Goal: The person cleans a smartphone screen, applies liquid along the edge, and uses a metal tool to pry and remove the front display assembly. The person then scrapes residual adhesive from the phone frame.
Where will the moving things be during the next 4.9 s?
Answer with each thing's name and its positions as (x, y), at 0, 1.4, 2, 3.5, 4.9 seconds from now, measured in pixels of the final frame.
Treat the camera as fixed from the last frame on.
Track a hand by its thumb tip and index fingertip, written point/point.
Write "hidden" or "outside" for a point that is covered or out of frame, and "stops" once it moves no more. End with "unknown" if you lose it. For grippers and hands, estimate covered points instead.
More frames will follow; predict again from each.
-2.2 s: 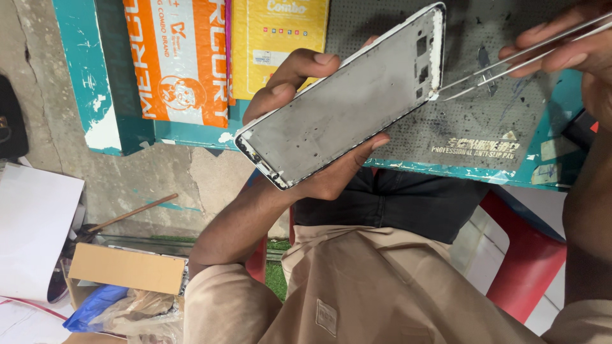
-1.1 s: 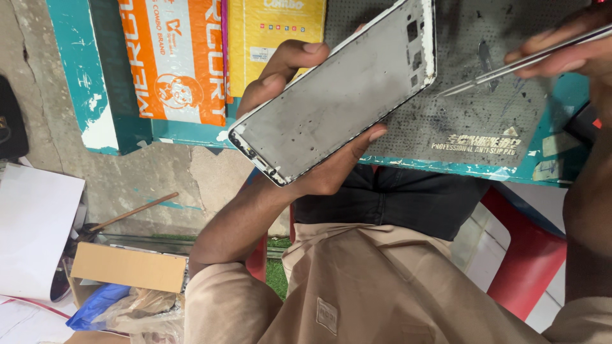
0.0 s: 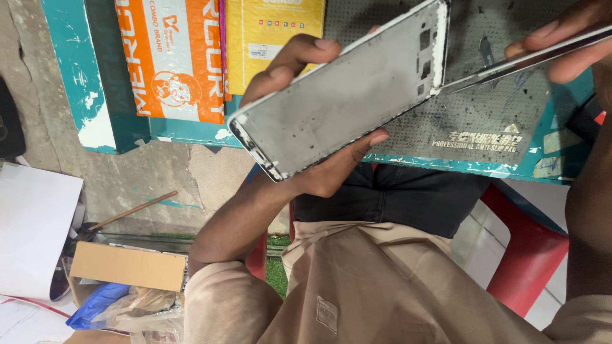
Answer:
metal tweezers: (531, 60) (549, 59) (532, 41) (518, 35) (531, 54)
left hand: (379, 132)/(286, 69) (378, 136)/(278, 58) (377, 138)/(272, 57) (374, 137)/(260, 58) (375, 138)/(259, 62)
right hand: (535, 69)/(515, 63) (522, 68)/(496, 70) (515, 52)/(500, 43) (500, 53)/(481, 35) (481, 68)/(479, 58)

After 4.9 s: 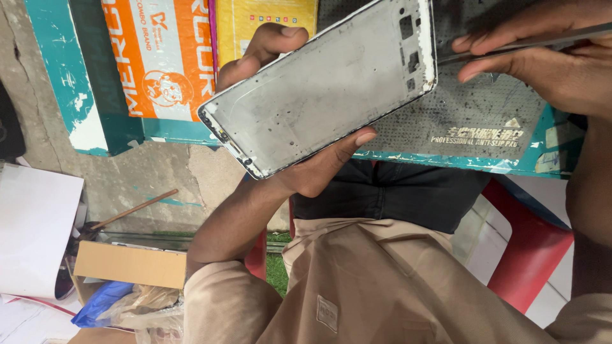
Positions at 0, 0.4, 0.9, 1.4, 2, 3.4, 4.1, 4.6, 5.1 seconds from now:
silver smartphone frame: (321, 86) (323, 86) (287, 89) (215, 88) (227, 97) (222, 99) (235, 91) (223, 73) (228, 73)
metal tweezers: (531, 44) (532, 45) (519, 55) (431, 163) (397, 158) (392, 175) (488, 103) (566, 16) (548, 27)
left hand: (371, 133)/(248, 55) (370, 132)/(249, 54) (339, 125)/(236, 63) (299, 86)/(303, 62) (313, 100)/(317, 61) (309, 101)/(317, 65) (313, 80)/(316, 56) (300, 86)/(280, 67) (304, 91)/(284, 67)
right hand: (479, 60)/(477, 49) (482, 69)/(480, 52) (534, 54)/(508, 42) (440, 170)/(408, 162) (381, 173)/(368, 161) (374, 172)/(357, 158) (512, 112)/(478, 80) (569, 37)/(563, 25) (560, 39)/(548, 33)

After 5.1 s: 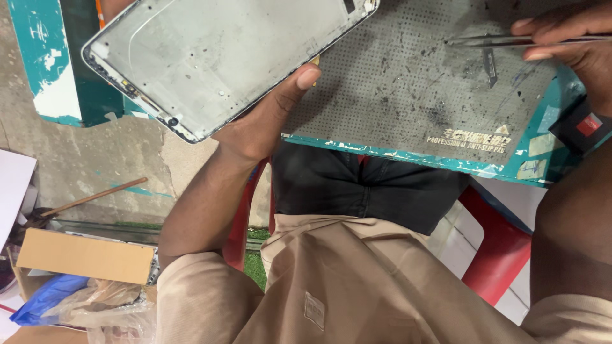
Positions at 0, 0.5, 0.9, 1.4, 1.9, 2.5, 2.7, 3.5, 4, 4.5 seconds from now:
silver smartphone frame: (229, 48) (231, 49) (230, 50) (230, 51) (221, 54) (204, 58) (204, 60) (365, 82) (381, 76) (390, 87)
metal tweezers: (531, 41) (531, 41) (528, 37) (528, 38) (500, 177) (477, 178) (476, 172) (568, 123) outside outside
left hand: (308, 75)/(290, 48) (309, 76)/(291, 49) (308, 77)/(291, 51) (308, 76)/(291, 49) (312, 77)/(300, 56) (311, 74)/(293, 51) (313, 75)/(295, 54) (386, 138)/(334, 17) (394, 143)/outside (392, 155)/outside
right hand: (540, 53)/(530, 47) (532, 54)/(525, 49) (538, 49)/(528, 42) (531, 52)/(527, 50) (488, 174)/(472, 162) (464, 184)/(424, 185) (473, 180)/(434, 176) (551, 51)/(535, 50) outside outside

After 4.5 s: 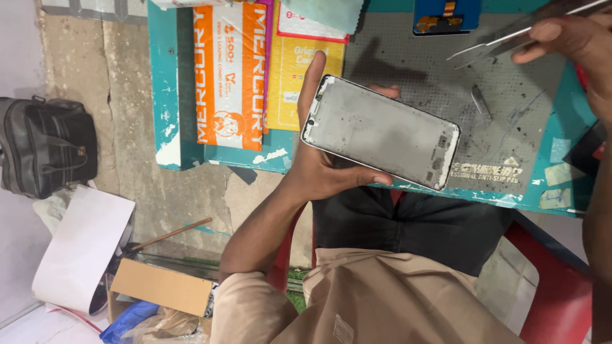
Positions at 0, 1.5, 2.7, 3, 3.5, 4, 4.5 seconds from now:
silver smartphone frame: (380, 133) (351, 139) (346, 147) (344, 145) stops
metal tweezers: (521, 36) (562, 131) stops
small scalpel blade: (481, 102) (481, 102) (477, 102) (474, 100) (445, 119) (441, 127) (436, 141)
left hand: (390, 182)/(313, 61) (303, 136)/(372, 99) (303, 159)/(366, 100) (301, 157)/(367, 100) (302, 162)/(367, 98) stops
right hand: (542, 35)/(522, 55) (481, 140)/(492, 142) (477, 126)/(491, 117) (478, 119)/(499, 109) (461, 128)/(468, 114) (437, 132)/(456, 112) (449, 149)/(454, 133)

